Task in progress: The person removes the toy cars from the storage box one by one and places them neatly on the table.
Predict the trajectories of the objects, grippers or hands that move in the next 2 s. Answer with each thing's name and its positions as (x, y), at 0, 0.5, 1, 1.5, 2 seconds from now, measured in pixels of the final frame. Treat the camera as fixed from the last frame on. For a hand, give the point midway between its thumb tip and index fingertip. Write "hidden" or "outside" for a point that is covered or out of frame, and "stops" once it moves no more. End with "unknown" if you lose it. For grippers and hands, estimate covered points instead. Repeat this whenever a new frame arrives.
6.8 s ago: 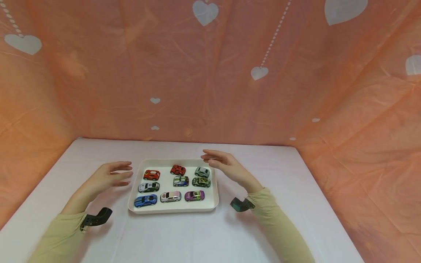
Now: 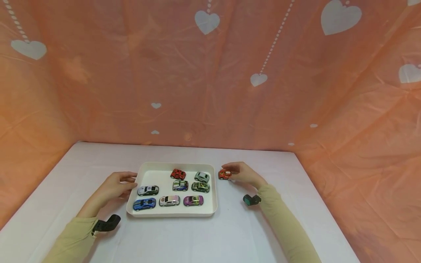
right hand: (223, 173) (224, 173) (225, 174) (221, 165) (203, 161)

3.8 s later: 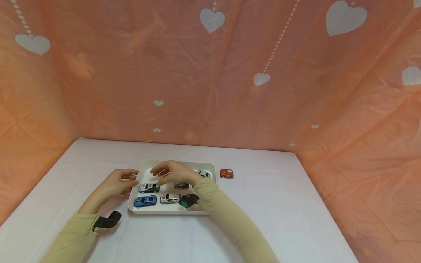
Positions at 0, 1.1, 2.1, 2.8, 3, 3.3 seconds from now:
white and black toy car: (149, 188) (149, 188) (150, 188) (156, 182) (163, 180) (176, 179)
right hand: (151, 179) (148, 187) (150, 189) (155, 182) (161, 181) (174, 179)

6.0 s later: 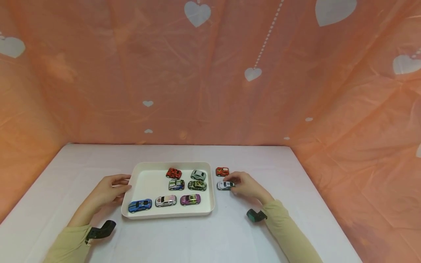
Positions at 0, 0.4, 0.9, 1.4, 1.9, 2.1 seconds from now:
right hand: (226, 186) (226, 186) (226, 186) (226, 180) (211, 176) (202, 176)

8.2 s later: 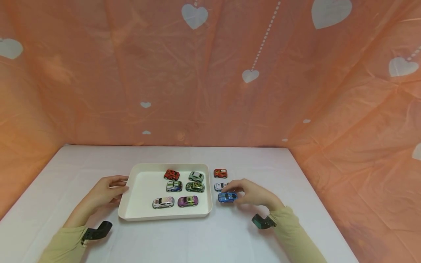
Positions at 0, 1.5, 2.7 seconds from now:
right hand: (226, 198) (225, 203) (192, 168)

